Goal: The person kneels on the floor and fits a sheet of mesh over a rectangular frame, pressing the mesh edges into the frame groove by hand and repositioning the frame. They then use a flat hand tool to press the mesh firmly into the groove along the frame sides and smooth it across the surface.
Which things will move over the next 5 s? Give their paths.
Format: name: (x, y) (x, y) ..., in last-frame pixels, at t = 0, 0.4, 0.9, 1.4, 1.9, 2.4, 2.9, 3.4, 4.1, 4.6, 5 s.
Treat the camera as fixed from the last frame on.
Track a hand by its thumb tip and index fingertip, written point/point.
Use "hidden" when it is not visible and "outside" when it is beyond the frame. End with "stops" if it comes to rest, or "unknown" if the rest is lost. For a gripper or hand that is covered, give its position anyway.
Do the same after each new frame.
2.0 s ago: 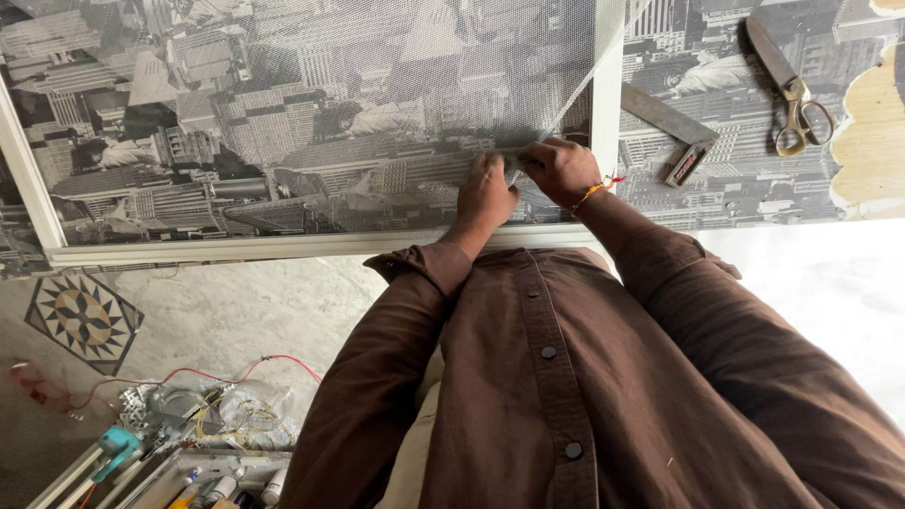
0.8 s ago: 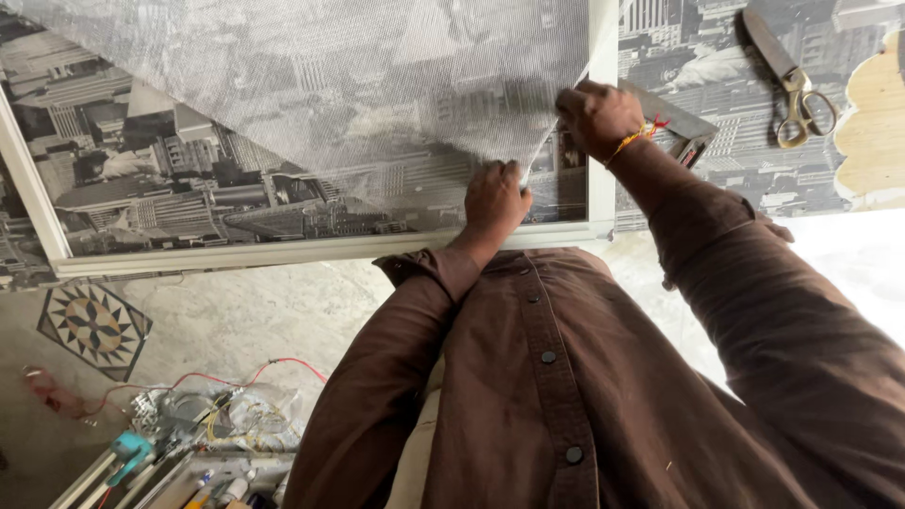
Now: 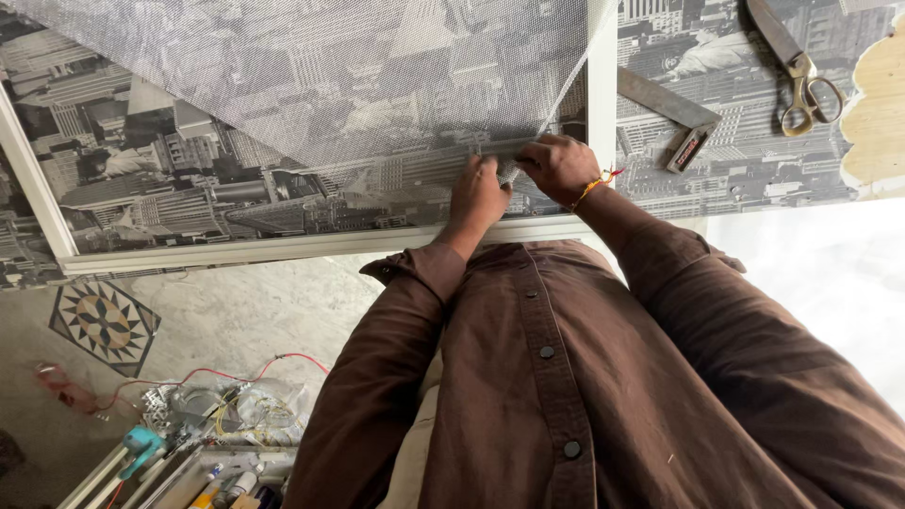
grey wire mesh sheet: (382, 68) (382, 68) (390, 68) (386, 64) (387, 66) (392, 70) (378, 47) (409, 53) (376, 94) (335, 122) (279, 118)
left hand: (510, 187)/(495, 168) (496, 195)/(491, 183) (522, 173)/(510, 163) (513, 172)/(494, 168) (496, 189)/(481, 175) (488, 205)/(469, 192) (487, 209)/(479, 203) (424, 175)/(388, 175) (416, 244)/(426, 223) (239, 304)/(240, 293) (161, 294)/(169, 286)
right hand: (518, 165)/(523, 158) (518, 163)/(524, 157) (535, 120)/(537, 116) (518, 157)/(523, 150) (515, 155)/(523, 148) (517, 158)/(523, 149) (516, 165)/(518, 157) (532, 139)/(528, 129) (357, 317)/(324, 303) (607, 89)/(621, 31) (605, 151)/(640, 124)

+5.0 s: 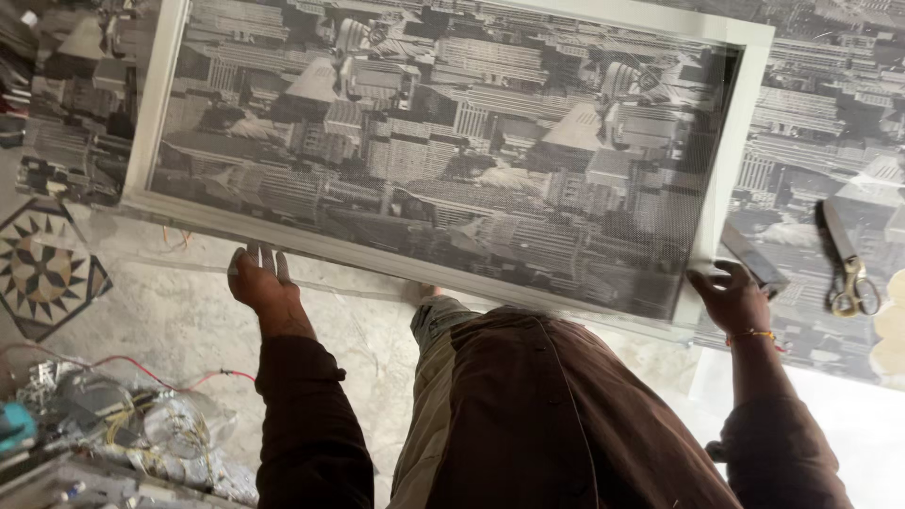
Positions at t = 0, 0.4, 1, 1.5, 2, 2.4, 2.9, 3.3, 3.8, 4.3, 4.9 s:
grey wire mesh sheet: (438, 148) (413, 137) (387, 138) (407, 134) (495, 144) (587, 184) (526, 167) (499, 178) (516, 161) (493, 164) (438, 172)
left hand: (239, 256)/(239, 253) (181, 212)/(186, 203) (268, 253)/(266, 248) (277, 273)/(245, 268) (326, 234)/(288, 217) (387, 175)/(362, 142) (318, 186)/(301, 166) (311, 242)/(298, 220) (325, 190)/(318, 169) (333, 167)/(326, 144) (322, 201)/(321, 187)
right hand: (691, 276)/(719, 265) (646, 302)/(656, 304) (464, 299)/(469, 290) (539, 83)/(542, 93) (707, 133)/(709, 131) (721, 381)/(711, 375) (609, 293)/(595, 290) (581, 309)/(573, 313) (587, 259)/(582, 259) (520, 263)/(535, 283) (312, 209)/(307, 191)

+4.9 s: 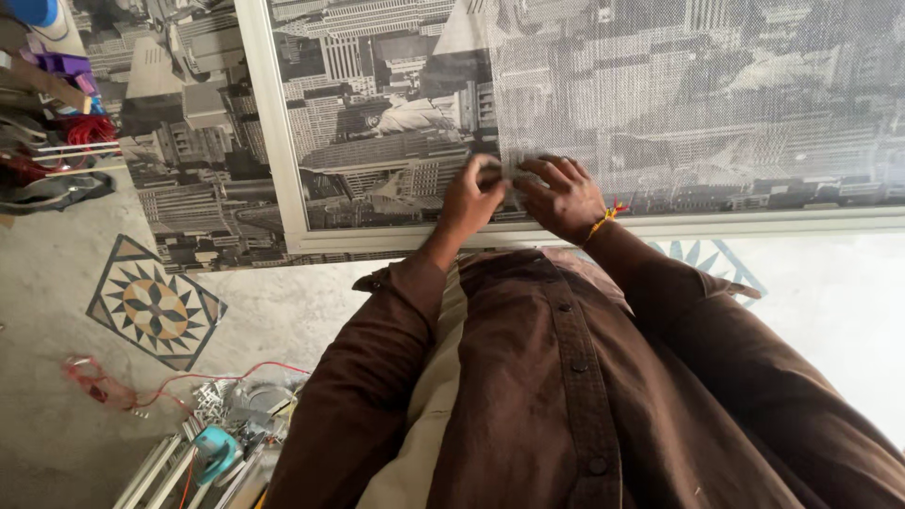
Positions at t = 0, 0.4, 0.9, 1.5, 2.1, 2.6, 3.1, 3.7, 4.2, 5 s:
grey wire mesh sheet: (700, 99) (696, 110) (698, 115) (702, 113) (703, 109) (699, 111) (701, 115) (714, 114) (719, 110) (741, 86)
left hand: (509, 179)/(498, 161) (512, 206)/(498, 183) (504, 208)/(502, 191) (502, 200)/(497, 192) (502, 189)/(493, 181) (504, 189)/(489, 174) (517, 194)/(523, 190) (532, 187)/(529, 190) (540, 173)/(542, 167) (567, 182)/(573, 174)
right hand: (522, 197)/(515, 177) (521, 202)/(517, 190) (518, 200)/(517, 192) (513, 196)/(514, 188) (513, 189)/(517, 184) (533, 203)/(534, 190) (536, 201)/(537, 194) (557, 203)/(557, 193) (553, 185)/(562, 183) (598, 195)/(597, 182)

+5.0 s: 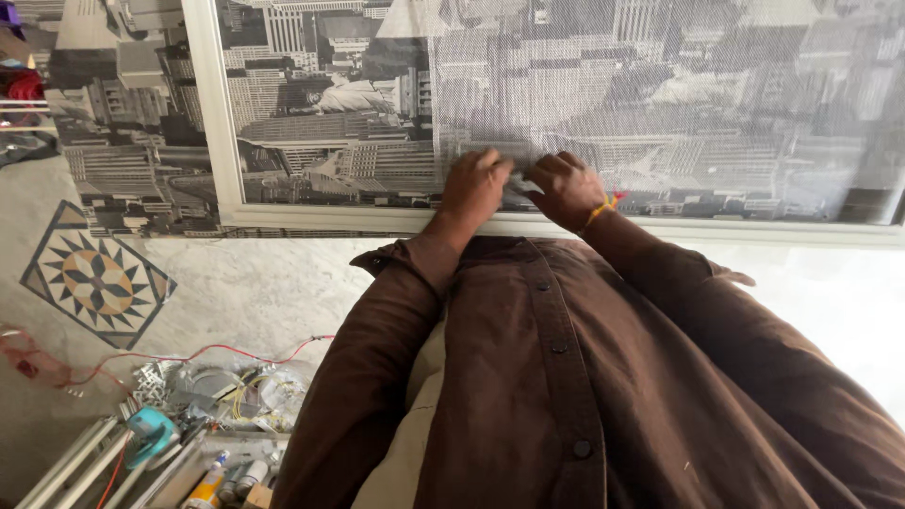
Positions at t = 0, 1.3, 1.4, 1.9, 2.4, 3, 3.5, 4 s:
grey wire mesh sheet: (658, 99) (679, 94) (683, 92) (693, 95) (709, 97) (724, 98) (720, 104) (733, 94)
left hand: (503, 177)/(509, 169) (544, 180)/(545, 161) (547, 179)/(552, 166) (569, 177)/(568, 165) (593, 191)/(595, 177) (614, 192)/(621, 177) (625, 175)/(625, 160) (644, 180)/(638, 177)
right hand: (529, 191)/(529, 179) (559, 182)/(565, 172) (570, 192)/(574, 174) (583, 178)/(585, 172) (620, 192)/(616, 185) (646, 192)/(641, 182) (643, 185)/(650, 173) (660, 184)/(663, 178)

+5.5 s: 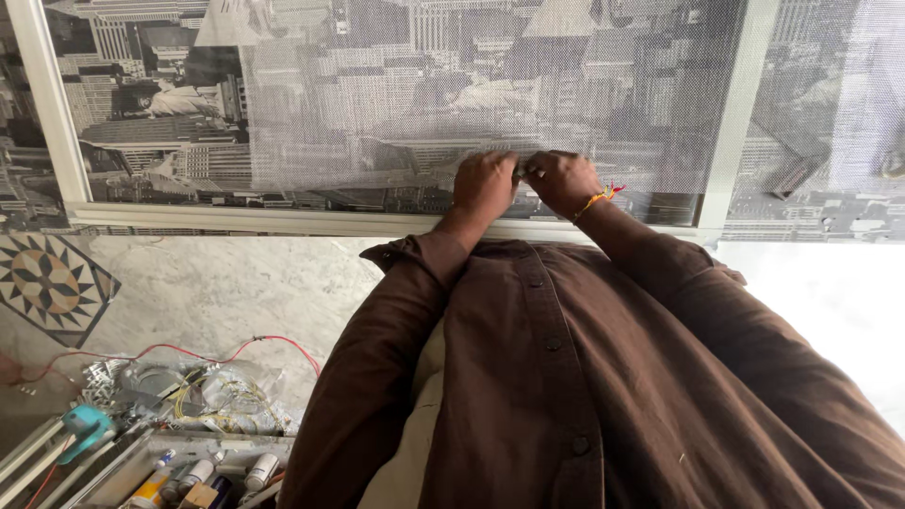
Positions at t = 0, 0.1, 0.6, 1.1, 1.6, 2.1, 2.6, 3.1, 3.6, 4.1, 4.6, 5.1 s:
grey wire mesh sheet: (559, 92) (563, 89) (573, 96) (535, 96) (490, 104) (472, 93) (483, 89) (491, 85) (472, 87) (470, 80) (468, 77) (464, 72)
left hand: (516, 177)/(514, 162) (517, 174)/(522, 164) (540, 180)/(538, 170) (482, 184)/(477, 175) (473, 189)/(480, 184) (478, 176)/(482, 168) (494, 185)/(504, 183) (499, 184)/(499, 174) (464, 177)/(472, 170) (475, 171)/(486, 161) (485, 181)/(487, 165) (456, 176)/(451, 159)
right hand: (526, 177)/(532, 174) (533, 188)/(537, 174) (553, 177)/(553, 174) (537, 200)/(532, 177) (489, 202)/(494, 188) (494, 184)/(498, 179) (516, 201)/(517, 189) (527, 200)/(530, 187) (487, 193)/(491, 182) (492, 179)/(500, 176) (505, 182)/(516, 180) (524, 197)/(533, 178)

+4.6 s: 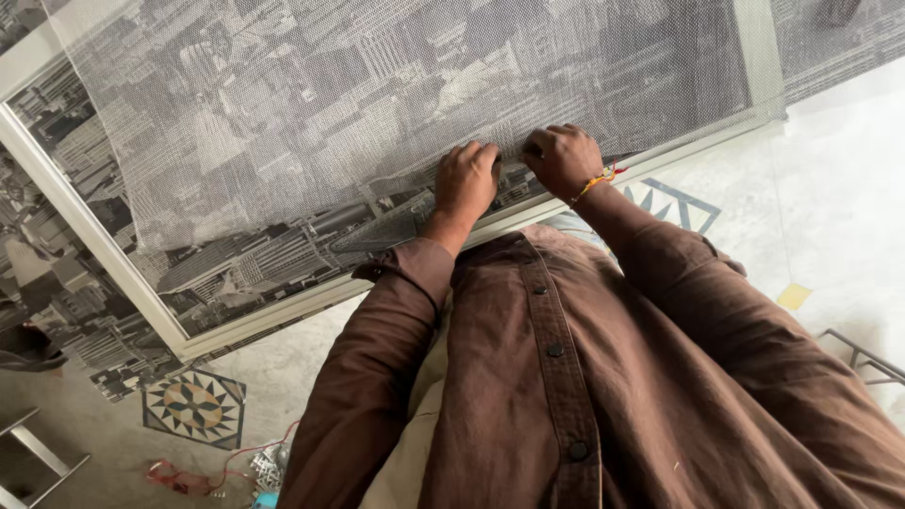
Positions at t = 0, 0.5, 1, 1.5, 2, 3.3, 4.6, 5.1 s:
grey wire mesh sheet: (438, 78) (432, 76) (401, 81) (403, 83) (400, 78) (340, 75) (341, 167) (345, 156)
left hand: (500, 166)/(495, 151) (470, 176)/(458, 163) (416, 190)/(403, 171) (464, 173)/(465, 168) (476, 171)/(464, 161) (161, 190)/(160, 185) (444, 217)/(436, 208) (445, 202)/(429, 192)
right hand: (520, 158)/(530, 150) (545, 163)/(546, 142) (481, 181)/(480, 167) (483, 177)/(480, 169) (501, 176)/(501, 167) (518, 180)/(512, 141) (455, 210)/(441, 199) (447, 201)/(448, 195)

